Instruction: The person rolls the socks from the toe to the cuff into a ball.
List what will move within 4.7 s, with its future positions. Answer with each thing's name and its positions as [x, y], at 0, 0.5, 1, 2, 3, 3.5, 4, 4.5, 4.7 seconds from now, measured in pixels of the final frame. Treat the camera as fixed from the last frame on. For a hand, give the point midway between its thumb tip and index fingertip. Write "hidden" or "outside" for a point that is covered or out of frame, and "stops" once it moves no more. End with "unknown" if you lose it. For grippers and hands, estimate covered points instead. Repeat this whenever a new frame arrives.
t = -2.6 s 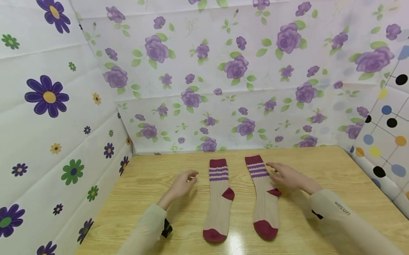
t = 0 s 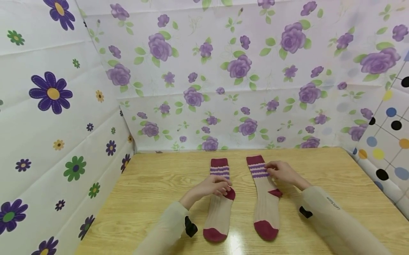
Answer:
left hand: [227, 183] [237, 186] [242, 186] [253, 187] [258, 190] [261, 197] [260, 198] [257, 201] [255, 202]
right hand: [262, 167] [262, 168] [261, 167] [261, 170] [258, 169] [258, 166] [256, 165] stops

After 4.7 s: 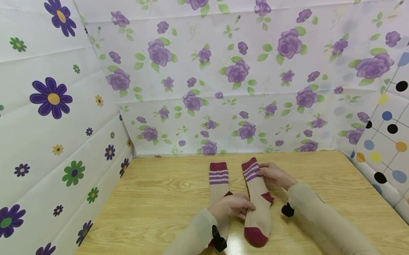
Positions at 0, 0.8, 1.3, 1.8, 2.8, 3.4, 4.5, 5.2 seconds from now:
beige sock with purple stripes and maroon toe: [259, 200] [253, 200] [247, 198] [242, 197] [234, 199] [229, 199] [220, 199] [220, 200]
left hand: [254, 206] [247, 209] [240, 208] [236, 208] [226, 210] [221, 211] [212, 213] [206, 213]
right hand: [252, 168] [246, 167] [241, 165] [238, 165] [230, 165] [226, 166] [218, 166] [222, 171]

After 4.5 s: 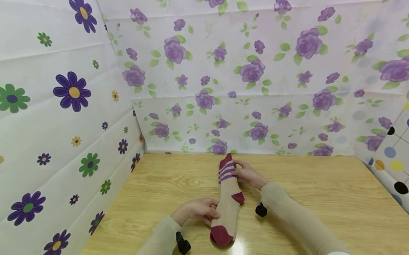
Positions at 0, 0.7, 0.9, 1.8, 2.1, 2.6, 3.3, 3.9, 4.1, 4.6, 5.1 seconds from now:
left hand: [221, 212] [215, 212] [213, 210] [215, 199] [217, 205] [219, 226] [216, 235] [218, 232] [219, 232] [219, 229] [218, 223]
right hand: [228, 166] [232, 171] [234, 173] [231, 184] [230, 191] [228, 203] [224, 228] [221, 236] [223, 234] [225, 229] [220, 227]

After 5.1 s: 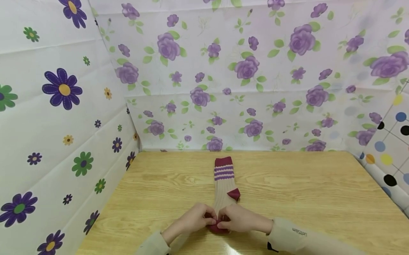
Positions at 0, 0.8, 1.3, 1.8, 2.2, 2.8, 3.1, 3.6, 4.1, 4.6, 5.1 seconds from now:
beige sock with purple stripes and maroon toe: [224, 196] [224, 195] [224, 194] [224, 193] [224, 192] [224, 190] [224, 189] [224, 186] stops
left hand: [214, 220] [213, 225] [214, 221] [213, 216] [215, 216] [217, 217] [219, 214] [217, 206] [220, 208] [217, 207] [220, 204]
right hand: [216, 223] [218, 220] [217, 225] [218, 219] [219, 213] [221, 212] [221, 216] [221, 209] [224, 206] stops

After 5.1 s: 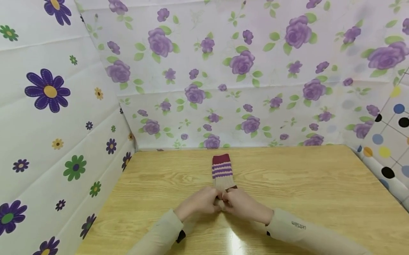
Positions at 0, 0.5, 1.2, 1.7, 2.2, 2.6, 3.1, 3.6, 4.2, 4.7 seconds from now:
left hand: [218, 203] [219, 199] [219, 197] [219, 191] [219, 187] [217, 186] [217, 185] [219, 193] [220, 193] [217, 186]
right hand: [222, 204] [225, 203] [224, 198] [223, 190] [225, 192] [225, 192] [223, 186] [224, 189] [228, 190] [223, 189]

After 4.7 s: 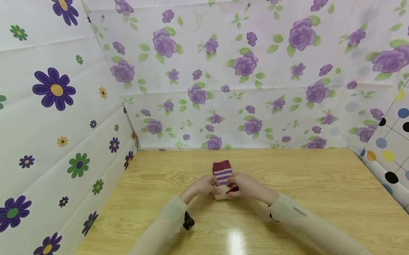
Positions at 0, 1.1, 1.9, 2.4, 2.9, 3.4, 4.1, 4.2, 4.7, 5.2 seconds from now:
beige sock with purple stripes and maroon toe: [222, 181] [227, 180] [233, 189] [231, 187] [230, 186] [230, 184] [234, 183] stops
beige sock with purple stripes and maroon toe: [221, 182] [225, 180] [232, 190] [230, 188] [229, 186] [230, 184] [233, 183] stops
left hand: [218, 187] [225, 195] [226, 200] [223, 192] [224, 191] [229, 186] stops
right hand: [225, 189] [230, 188] [234, 193] [231, 189] [230, 190] [232, 188] [231, 181] stops

